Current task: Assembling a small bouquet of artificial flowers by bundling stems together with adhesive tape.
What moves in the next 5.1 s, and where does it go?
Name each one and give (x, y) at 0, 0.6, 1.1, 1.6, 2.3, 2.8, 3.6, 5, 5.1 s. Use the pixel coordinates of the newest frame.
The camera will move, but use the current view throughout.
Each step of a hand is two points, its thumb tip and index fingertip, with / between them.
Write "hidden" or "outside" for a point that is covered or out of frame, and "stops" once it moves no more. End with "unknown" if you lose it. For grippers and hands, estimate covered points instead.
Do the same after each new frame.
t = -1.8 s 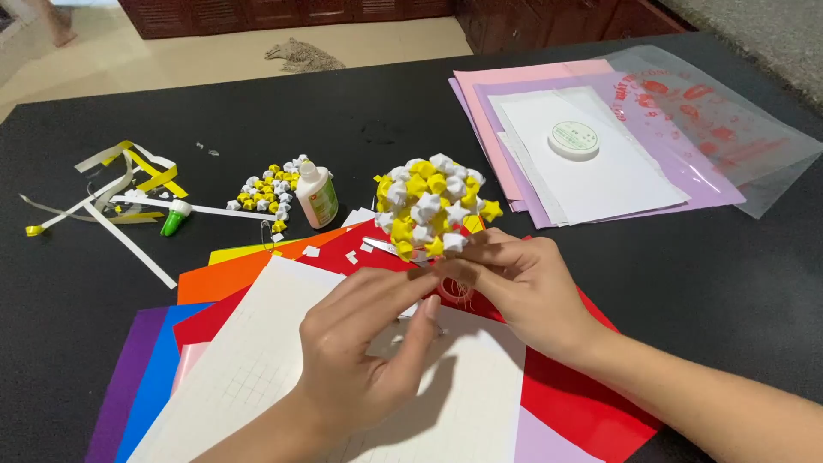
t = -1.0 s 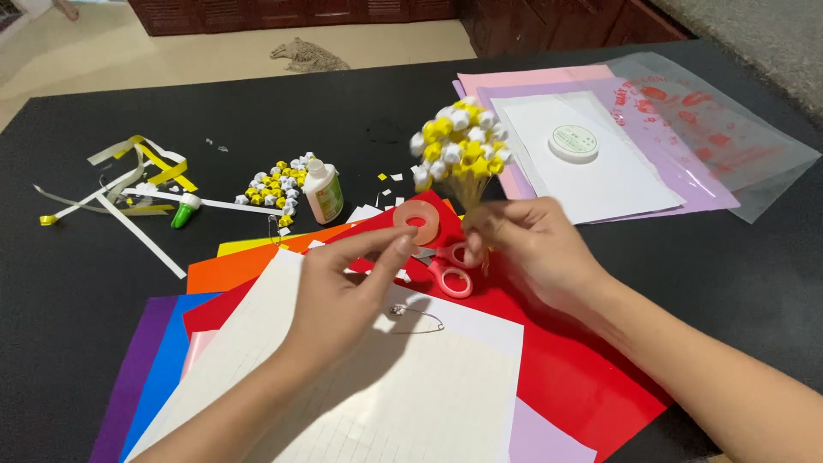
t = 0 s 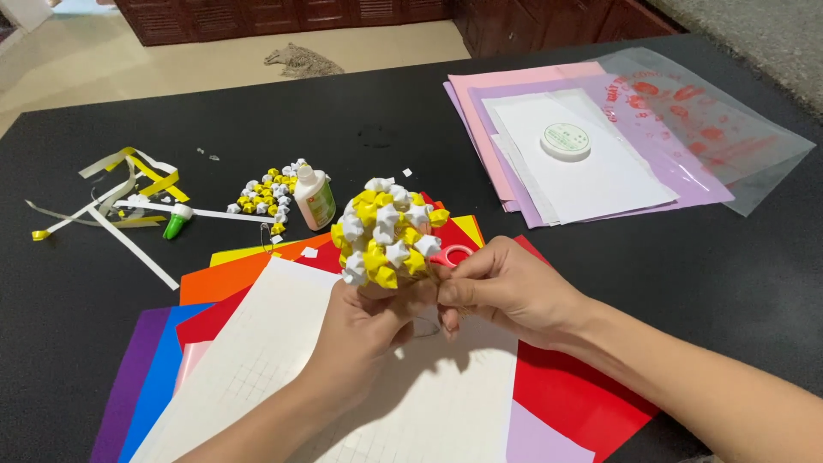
yellow and white paper star bouquet: (390, 240) (379, 228) (381, 227) (383, 225) (444, 146) (445, 152) (414, 186) (434, 166) (433, 167)
roll of clear tape: (407, 230) (407, 230) (407, 230) (407, 230) (407, 230) (421, 223) (453, 307) (465, 312) (464, 314)
left hand: (429, 285)/(446, 273) (416, 270)/(434, 273) (418, 276)/(434, 274) (418, 273)/(440, 262) (398, 233)/(399, 224) (420, 237)/(413, 228) (452, 323)/(451, 315) (479, 328)/(484, 319) (474, 331)/(483, 328)
right hand: (437, 295)/(439, 321) (434, 288)/(420, 303) (429, 286)/(433, 320) (432, 284)/(436, 319) (475, 206)/(455, 206) (471, 207)/(452, 213) (452, 245)/(431, 262) (461, 231)/(447, 257) (460, 232)/(445, 259)

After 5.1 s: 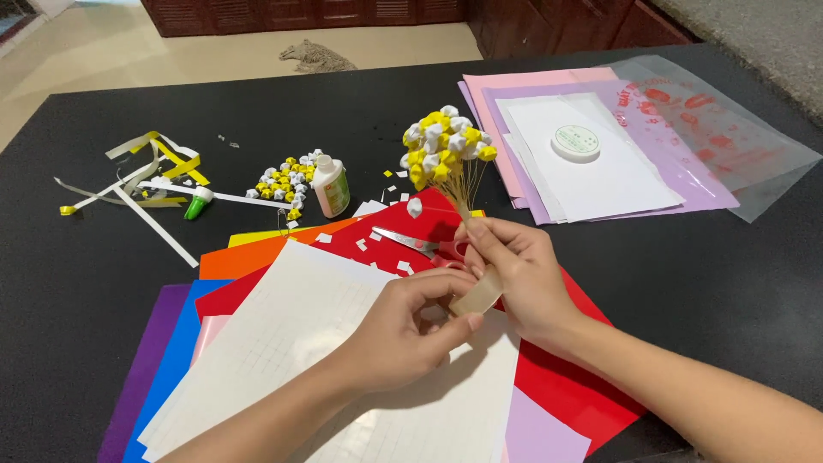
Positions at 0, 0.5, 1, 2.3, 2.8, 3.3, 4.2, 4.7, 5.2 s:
yellow and white paper star bouquet: (449, 159) (443, 160) (435, 172) (404, 215) (410, 210) (413, 201) (420, 188) (411, 197) (430, 173)
roll of clear tape: (476, 293) (472, 298) (473, 294) (474, 314) (479, 308) (485, 308) (473, 308) stops
single white paper star on a stem: (414, 207) (390, 266) stops
left hand: (482, 317)/(490, 315) (447, 317)/(475, 324) (474, 317)/(489, 313) (465, 321)/(462, 335) (463, 317)/(459, 323) (463, 302)/(477, 311) (432, 305)/(427, 292) (363, 271)/(377, 254) (354, 260)/(378, 249)
right hand: (471, 224)/(456, 249) (470, 226)/(455, 251) (472, 233)/(475, 271) (447, 256)/(451, 293) (448, 246)/(449, 283) (451, 239)/(454, 280) (460, 237)/(469, 277) (460, 241)/(440, 262) (465, 228)/(444, 256)

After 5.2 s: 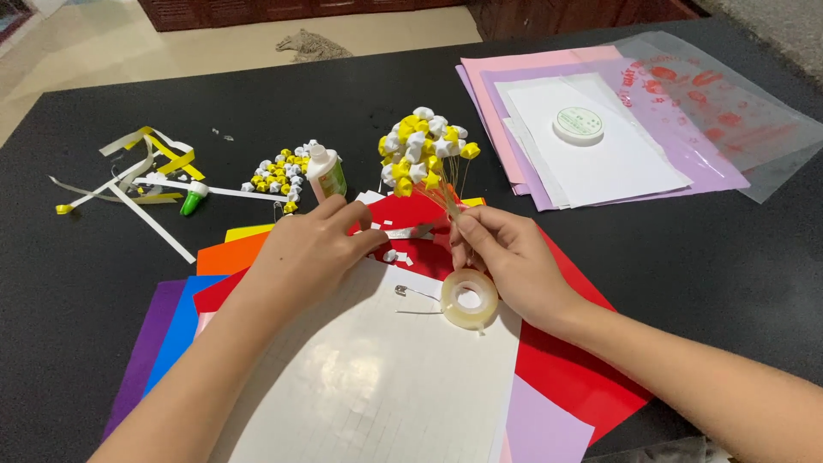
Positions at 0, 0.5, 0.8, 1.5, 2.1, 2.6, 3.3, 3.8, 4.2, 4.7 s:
yellow and white paper star bouquet: (426, 162) (422, 167) (415, 173) (410, 177) (416, 170) (394, 196) (386, 201) (398, 189) (424, 155) (411, 171)
single white paper star on a stem: (390, 256) (415, 228) (406, 224) (406, 226) hidden hidden hidden hidden hidden hidden
left hand: (352, 253)/(376, 241) (423, 249)/(427, 237) (422, 244)/(426, 236) (424, 248)/(428, 237) (428, 248)/(426, 233) (429, 251)/(428, 245) (420, 242)/(425, 256) (439, 254)/(437, 245) (452, 312)/(463, 295) (465, 304)/(478, 308)
right hand: (463, 218)/(442, 247) (456, 230)/(436, 238) (443, 248)/(428, 261) (440, 254)/(432, 295) (455, 237)/(457, 282) (446, 252)/(450, 283) (440, 264)/(440, 286) (454, 239)/(457, 271) (467, 214)/(450, 221) (457, 222)/(444, 222)

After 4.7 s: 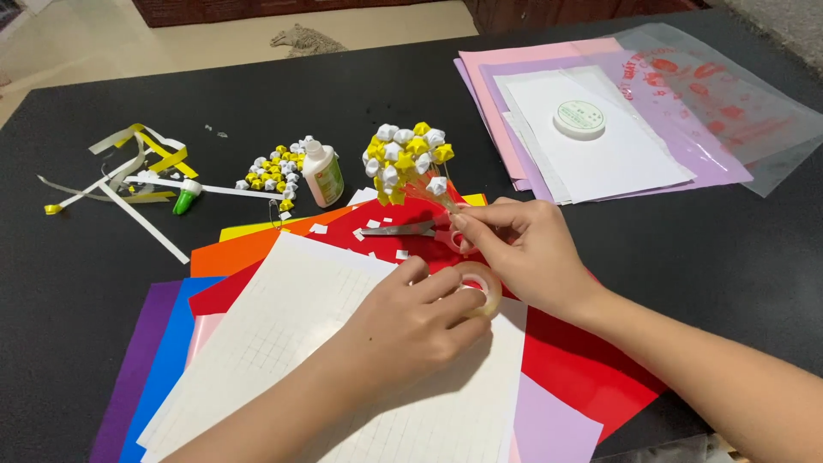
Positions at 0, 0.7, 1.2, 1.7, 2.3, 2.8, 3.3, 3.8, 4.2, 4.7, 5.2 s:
yellow and white paper star bouquet: (409, 168) (374, 208) (372, 229) (368, 231) (354, 230) (371, 202) (386, 191) (391, 191) (391, 193) (380, 197) (385, 191)
roll of clear tape: (472, 291) (460, 284) (443, 289) (429, 293) (423, 276) (417, 263) (426, 253) (422, 256) (417, 256) (403, 254) (403, 244)
left hand: (465, 303)/(479, 307) (425, 253)/(458, 270) (415, 247)/(437, 260) (429, 255)/(434, 262) (440, 239)/(238, 137) (401, 225)/(216, 127) (436, 242)/(400, 220) (441, 259)/(421, 222) (435, 246)/(435, 228) (428, 250)/(422, 225) (428, 246)/(436, 241)
right hand: (457, 220)/(443, 220) (459, 245)/(457, 258) (448, 266)/(446, 263) (446, 277)/(452, 288) (446, 269)/(439, 257) (458, 247)/(448, 241) (461, 238)/(444, 230) (452, 237)/(435, 259) (452, 238)/(429, 249) (444, 244)/(457, 282) (441, 251)/(440, 285)

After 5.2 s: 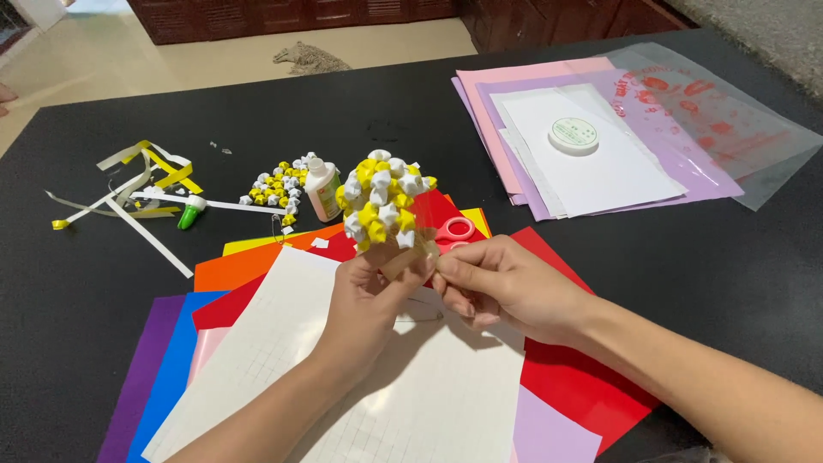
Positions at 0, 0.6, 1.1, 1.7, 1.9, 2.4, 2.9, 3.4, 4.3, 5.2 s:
yellow and white paper star bouquet: (385, 207) (391, 210) (396, 214) (395, 216) (393, 217) (353, 195) (392, 207) (412, 218) (422, 222) (481, 305)
roll of clear tape: (401, 261) (414, 251) (461, 238) (458, 240) (455, 240) (424, 244) (457, 272) (442, 305) (466, 307) (515, 403)
left hand: (426, 261)/(434, 256) (429, 260)/(412, 289) (431, 272)/(438, 254) (434, 269)/(441, 266) (435, 268)/(441, 257) (397, 245)/(405, 235) (427, 277)/(435, 265) (431, 285)/(444, 285) (428, 306)/(431, 305) (462, 396)/(455, 388)
right hand: (439, 266)/(438, 299) (442, 272)/(419, 249) (434, 274)/(424, 294) (437, 274)/(435, 312) (435, 275)/(442, 312) (434, 297)/(419, 253) (450, 262)/(421, 254) (450, 266)/(419, 263) (447, 267)/(422, 274) (493, 300)/(441, 287)

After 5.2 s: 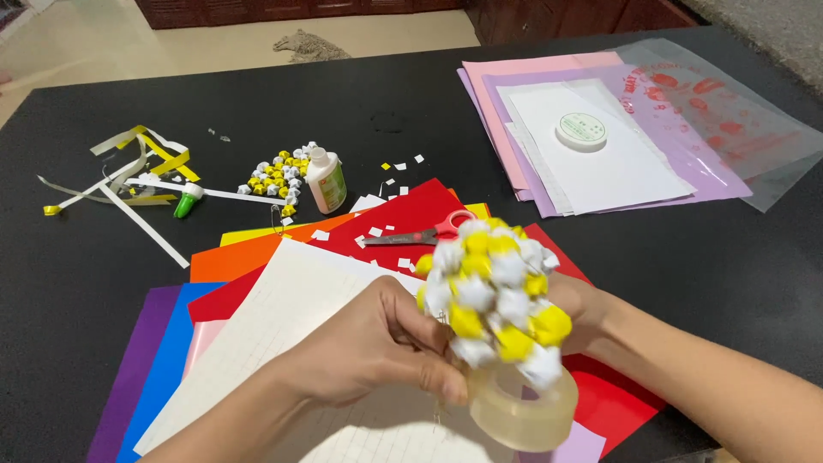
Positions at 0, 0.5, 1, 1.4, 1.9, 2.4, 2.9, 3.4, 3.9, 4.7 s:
yellow and white paper star bouquet: (489, 302) (445, 226) (446, 237) (444, 227) (467, 228) (468, 232) (466, 228) (448, 229) (462, 226) (468, 218)
roll of clear tape: (521, 404) (484, 314) (469, 312) (469, 304) (459, 311) (481, 321) (482, 312) (467, 296) (467, 306) (477, 293)
left hand: (468, 396)/(460, 387) (447, 306)/(451, 304) (436, 300)/(444, 290) (445, 288)/(450, 294) (446, 274)/(440, 265) (455, 297)/(457, 283) (446, 309)/(445, 283) (440, 312)/(439, 295) (454, 306)/(448, 284) (446, 291)/(444, 266)
right hand: (500, 298)/(446, 283) (463, 292)/(435, 268) (455, 302)/(425, 251) (452, 288)/(431, 258) (433, 275)/(424, 252) (443, 281)/(431, 257) (445, 274)/(433, 252) (433, 272)/(415, 261) (429, 281)/(421, 290) (432, 269)/(423, 269)

